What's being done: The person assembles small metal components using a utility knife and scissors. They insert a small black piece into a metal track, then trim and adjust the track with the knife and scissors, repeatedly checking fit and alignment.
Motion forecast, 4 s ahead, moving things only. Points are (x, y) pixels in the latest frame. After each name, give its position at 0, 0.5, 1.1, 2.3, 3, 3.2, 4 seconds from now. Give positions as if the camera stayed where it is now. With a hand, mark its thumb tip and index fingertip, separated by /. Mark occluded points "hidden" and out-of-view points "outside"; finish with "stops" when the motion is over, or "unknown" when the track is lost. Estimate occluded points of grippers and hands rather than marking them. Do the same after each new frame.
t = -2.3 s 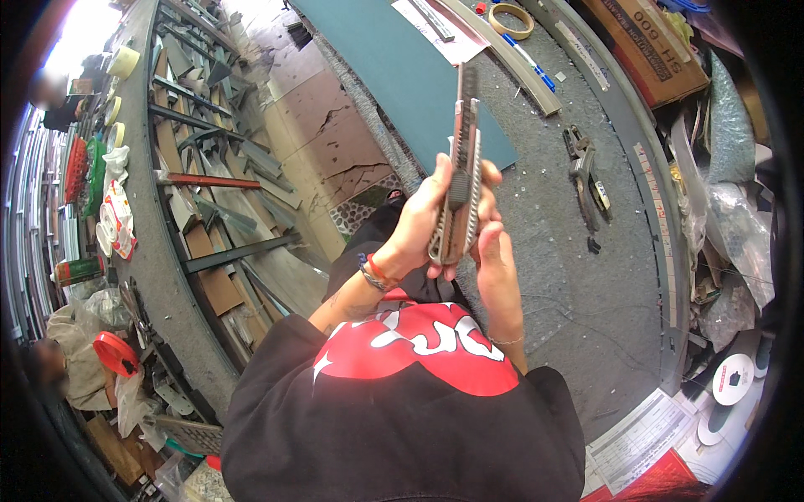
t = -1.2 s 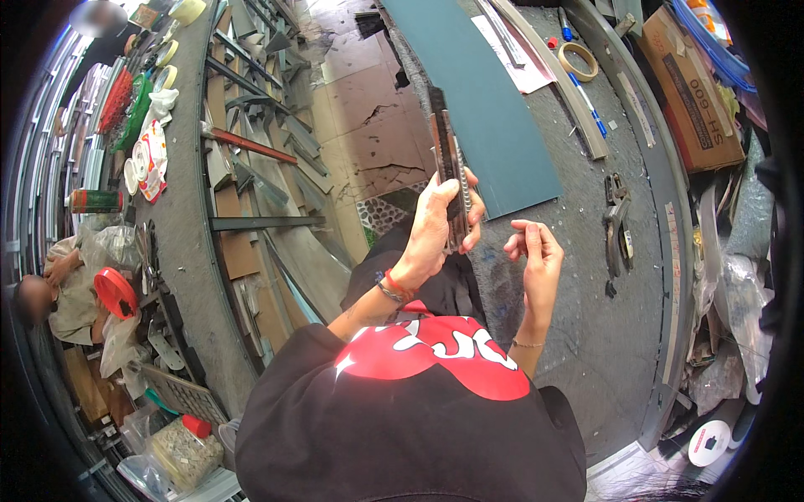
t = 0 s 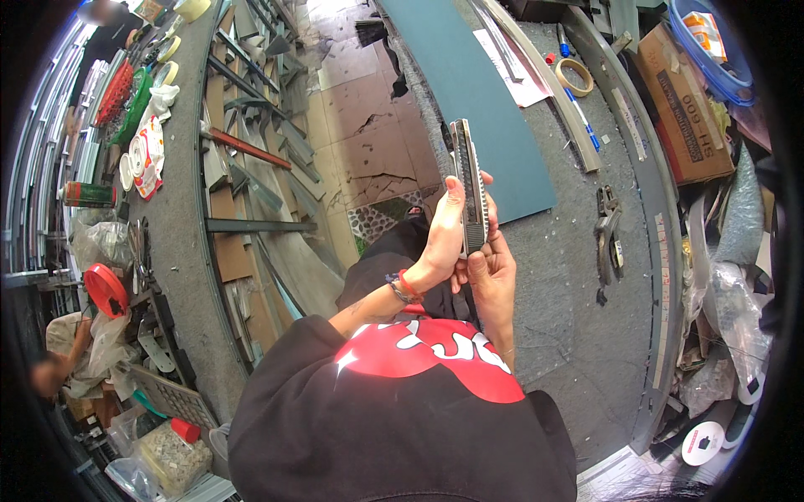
silver utility knife handle: (470, 188) (474, 186) (547, 198) (575, 198) (575, 190) (571, 189) (578, 191)
dark snap-off blade: (466, 173) (473, 171) (556, 181) (582, 183) (580, 176) (576, 177) (584, 175)
small black knife slider: (474, 236) (477, 233) (533, 237) (558, 237) (562, 230) (565, 225) (573, 227)
left hand: (446, 175)/(487, 181) (449, 179)/(489, 189) (545, 189)/(550, 211) (576, 171)/(582, 205) (574, 165)/(580, 196) (567, 160)/(578, 187) (577, 158)/(585, 193)
right hand: (478, 251)/(471, 229) (482, 241)/(460, 237) (543, 226)/(517, 230) (577, 229)/(550, 224) (571, 232)/(549, 245) (575, 232)/(556, 249) (575, 234)/(556, 256)

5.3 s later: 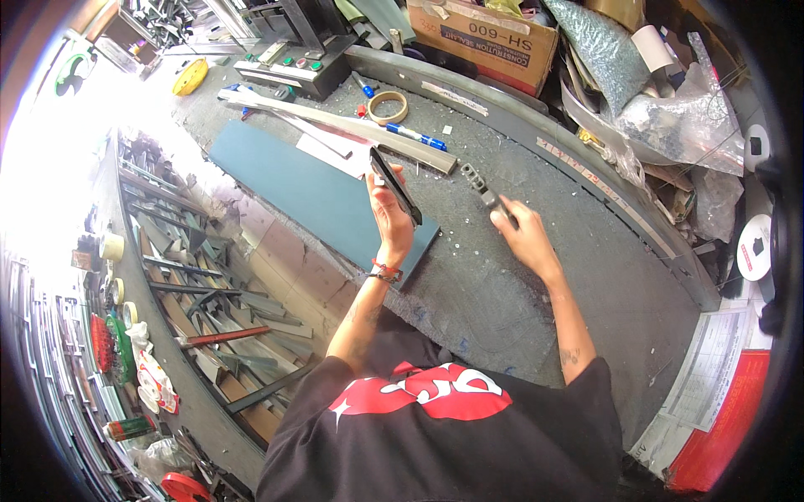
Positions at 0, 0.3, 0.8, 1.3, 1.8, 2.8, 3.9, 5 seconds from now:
silver utility knife handle: (394, 186) (389, 174) (410, 169) (416, 163) (412, 182) (427, 214) (417, 226) (397, 172)
dark snap-off blade: (389, 178) (384, 167) (405, 162) (410, 150) (407, 169) (426, 204) (415, 212) (485, 250)
small black knife slider: (415, 215) (415, 200) (429, 196) (447, 205) (441, 221) (443, 261) (439, 273) (509, 290)
gray-handled cutting pliers: (490, 197) (481, 238) (486, 227) (516, 218) (522, 225) stops
left hand: (378, 192)/(397, 169) (373, 184)/(401, 162) (386, 178)/(414, 158) (385, 147)/(424, 149) (385, 159)/(422, 162) (400, 185)/(437, 194) (381, 212)/(432, 217) (372, 151)/(399, 150)
right hand: (496, 216)/(500, 203) (485, 247)/(479, 244) (499, 254)/(491, 247) (512, 233)/(526, 217) (450, 224)/(451, 251) (448, 262)/(432, 260) (450, 265)/(424, 266) (515, 278)/(504, 276)

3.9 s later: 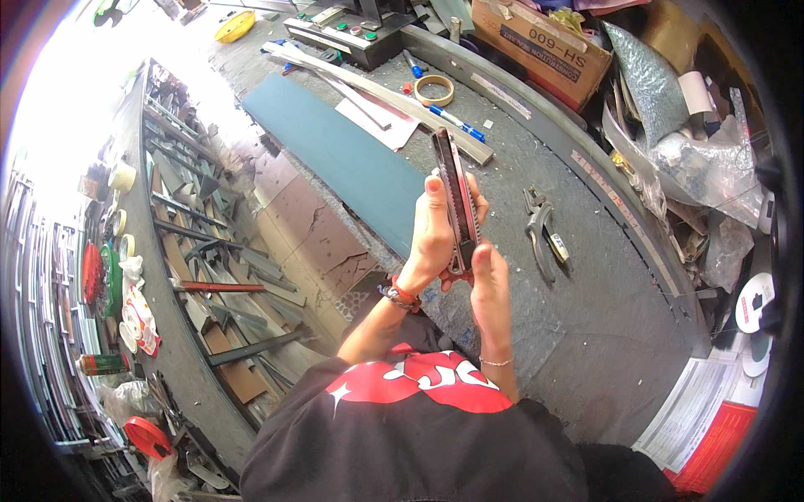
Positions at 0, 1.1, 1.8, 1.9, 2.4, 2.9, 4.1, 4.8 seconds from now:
silver utility knife handle: (456, 201) (435, 151) (441, 176) (443, 177) (446, 175) (444, 175) (465, 291) (334, 247)
dark snap-off blade: (454, 188) (505, 245) (517, 240) (517, 240) (517, 240) (517, 240) (517, 240) hidden
small black knife slider: (467, 252) (521, 290) (520, 281) (520, 281) (520, 281) (520, 281) (520, 281) hidden
left hand: (427, 177)/(471, 196) (415, 126)/(441, 131) (422, 145)/(450, 152) (424, 144)/(451, 152) (425, 143)/(451, 149) (423, 143)/(451, 150) (471, 290)/(473, 277) (315, 263)/(324, 246)
right hand: (481, 245)/(451, 244) (529, 278)/(519, 275) (602, 320)/(599, 290) (601, 323)/(601, 291) (600, 328)/(606, 296) (596, 326)/(582, 308) (484, 154)/(495, 124) (485, 78)/(486, 84)

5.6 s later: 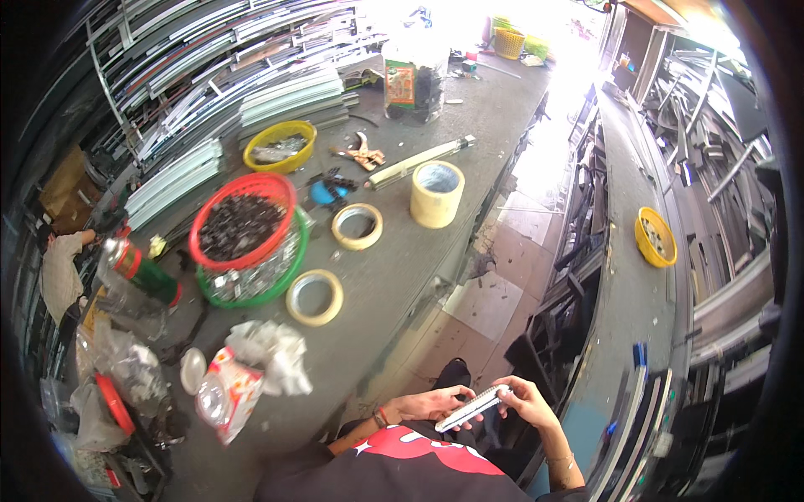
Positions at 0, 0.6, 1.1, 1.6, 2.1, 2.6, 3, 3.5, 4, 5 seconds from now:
silver utility knife handle: (472, 409) (538, 219) (527, 119) (511, 111) (501, 105) (498, 97) (495, 101) (496, 107) (493, 102) (500, 112)
large black-handled scissors: hidden hidden (484, 44) (484, 44) (484, 44) (484, 44) (484, 44) (484, 44) (484, 44) (459, 48)
left hand: (454, 401)/(477, 396) (545, 224)/(544, 224) (530, 117)/(529, 119) (511, 109)/(501, 112) (499, 100)/(491, 104) (494, 92)/(491, 95) (491, 96)/(489, 99) (489, 102)/(486, 108) (500, 100)/(506, 103) (490, 108)/(496, 112)
right hand: (499, 393)/(493, 385) (562, 236)/(556, 235) (556, 135)/(550, 135) (478, 59)/(477, 52) (475, 63)/(476, 60) (482, 64)/(485, 62) (481, 64)/(482, 63) (457, 53)/(459, 50) (462, 47)/(468, 42) (450, 53)/(450, 41)

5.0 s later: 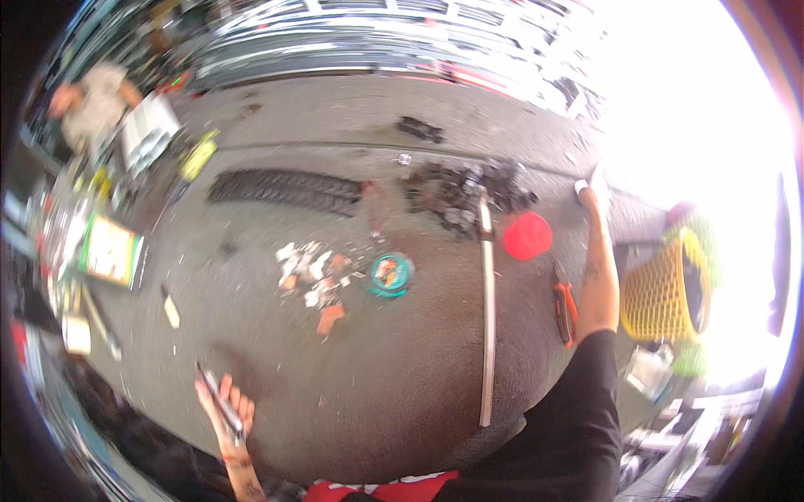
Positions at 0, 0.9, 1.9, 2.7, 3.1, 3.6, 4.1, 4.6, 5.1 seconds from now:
silver utility knife handle: (221, 403) (183, 395) (205, 406) (197, 411) (206, 399) (206, 409) (219, 400) stops
large black-handled scissors: (590, 188) (292, 461) (300, 474) (302, 485) (296, 484) (283, 478) (273, 473) (270, 477) (285, 476)
left hand: (193, 380)/(221, 394) (150, 382)/(179, 376) (176, 393)/(199, 389) (167, 391)/(190, 396) (173, 381)/(193, 380) (173, 391)/(196, 388) (185, 377)/(211, 382) (185, 382)/(209, 383) (190, 378)/(211, 375)
right hand: (580, 178)/(603, 160) (352, 481)/(321, 451) (332, 489)/(319, 460) outside/(318, 472) outside/(308, 489) (359, 487)/(291, 477) (340, 487)/(288, 470) (334, 500)/(282, 468) (349, 499)/(296, 472)

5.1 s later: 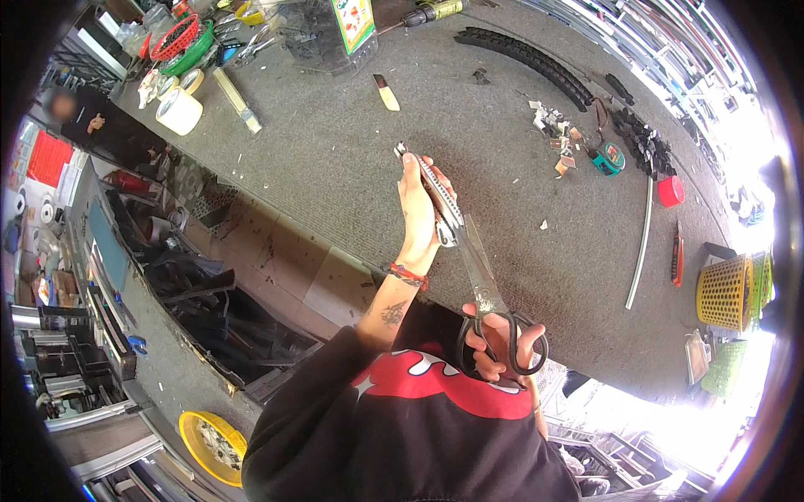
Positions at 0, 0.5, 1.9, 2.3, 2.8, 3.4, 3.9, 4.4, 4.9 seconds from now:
silver utility knife handle: (431, 193) (424, 188) (427, 186) (435, 187) (435, 191) (439, 186) (370, 165) (387, 181) (375, 193)
large black-handled scissors: (486, 295) (480, 294) (479, 279) (485, 293) (476, 302) (469, 309) (586, 286) (491, 289) (447, 309)
left hand: (405, 157)/(432, 165) (393, 150)/(423, 160) (396, 148)/(428, 158) (410, 144)/(439, 156) (410, 148)/(437, 162) (413, 145)/(441, 160) (330, 135)/(361, 135) (354, 156)/(377, 147) (349, 182)/(363, 160)
right hand: (556, 328)/(462, 310) (550, 319)/(457, 312) (548, 305)/(453, 295) (533, 319)/(464, 306) (521, 331)/(460, 313) (508, 347)/(453, 312) (595, 314)/(575, 275) (502, 331)/(476, 283) (431, 355)/(454, 291)

